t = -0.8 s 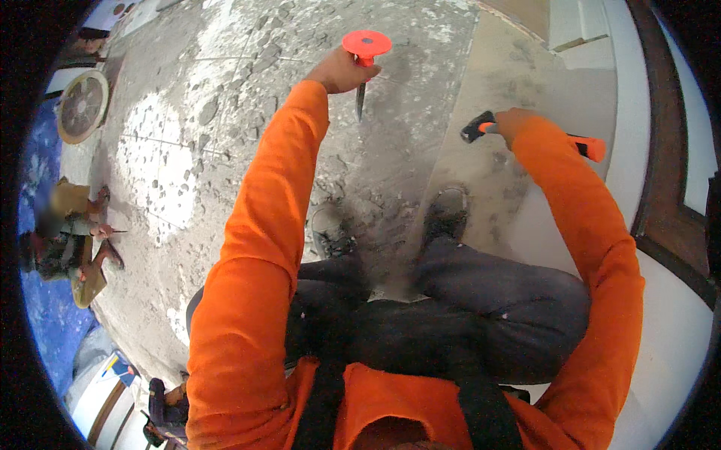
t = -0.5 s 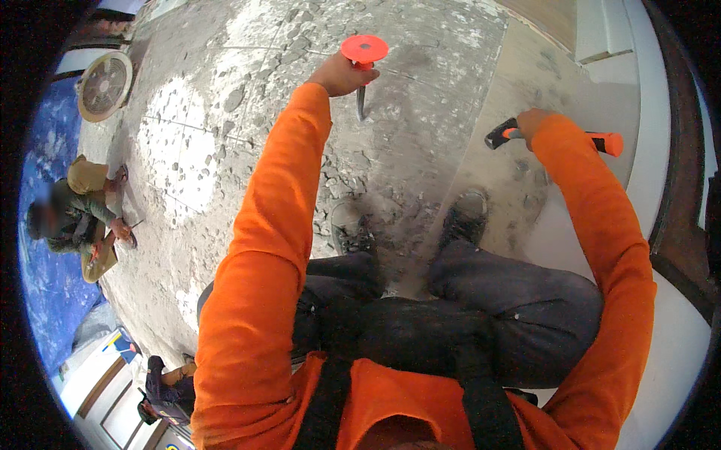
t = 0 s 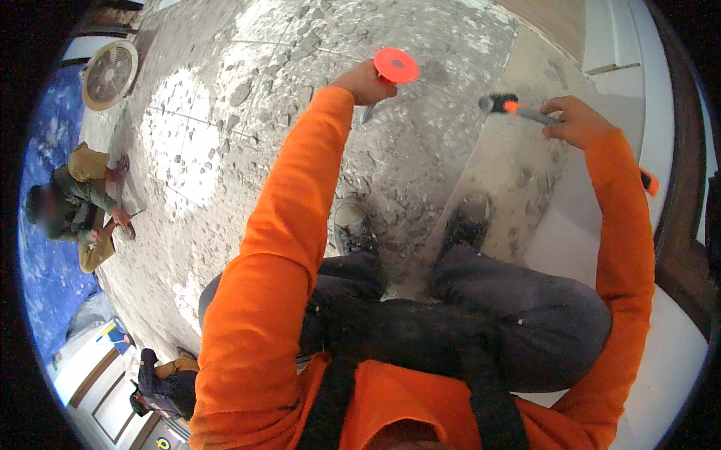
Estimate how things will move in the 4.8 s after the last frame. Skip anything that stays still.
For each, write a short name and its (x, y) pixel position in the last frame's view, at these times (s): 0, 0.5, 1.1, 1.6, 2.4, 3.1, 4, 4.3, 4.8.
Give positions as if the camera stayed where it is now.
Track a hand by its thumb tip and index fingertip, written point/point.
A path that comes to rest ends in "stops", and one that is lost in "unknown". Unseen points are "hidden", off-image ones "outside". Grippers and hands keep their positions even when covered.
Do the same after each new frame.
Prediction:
chisel with orange hand guard: (389, 77) (405, 98) (406, 75) (410, 156) (391, 191) (388, 177) (385, 177) (379, 170) (393, 173)
small sledgehammer with orange and gray handle: (530, 112) (495, 103) (501, 118) (500, 140) (475, 180) (439, 216) (428, 243) (429, 210) (454, 242)
left hand: (395, 90)/(393, 76) (412, 104)/(410, 91) (422, 90)/(417, 75) (411, 165)/(424, 145) (385, 193)/(400, 171) (385, 194)/(399, 167) (386, 189)/(396, 161) (390, 185)/(399, 159) (390, 184)/(402, 159)
right hand: (547, 129)/(545, 114) (499, 134)/(480, 136) (500, 159)/(494, 161) (493, 182)/(497, 184) (473, 203)/(484, 198) (445, 229)/(460, 208) (439, 240)/(460, 214) (446, 230)/(467, 207) (446, 237)/(466, 212)

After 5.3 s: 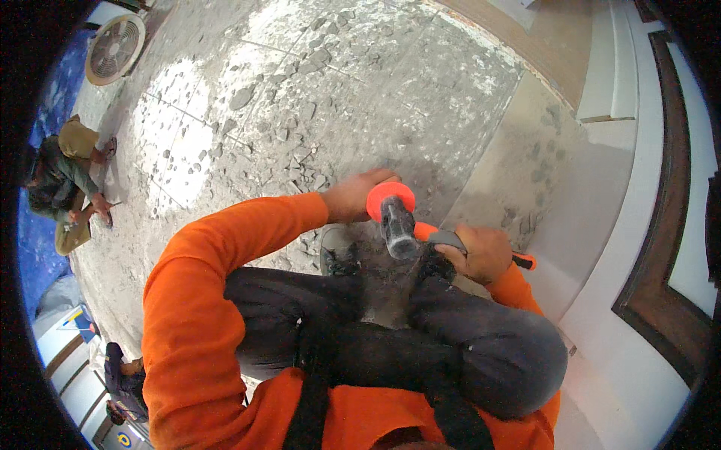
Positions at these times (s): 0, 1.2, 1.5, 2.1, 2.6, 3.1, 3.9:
chisel with orange hand guard: (388, 199) (376, 210) (380, 198) (380, 205) (383, 198) (374, 200) (373, 181)
small sledgehammer with orange and gray handle: (425, 232) (451, 282) (419, 231) (445, 272) (427, 232) (424, 228) (455, 222)
left hand: (389, 211)/(401, 192) (376, 222)/(389, 197) (382, 218)/(393, 190) (382, 220)/(391, 193) (386, 217)/(396, 190) (384, 217)/(391, 190) (377, 193)/(385, 171)
right hand: (439, 256)/(461, 241) (453, 290)/(471, 253) (435, 264)/(457, 243) (442, 265)/(458, 244) (439, 260)/(455, 240) (435, 257)/(456, 240) (454, 236)/(466, 230)

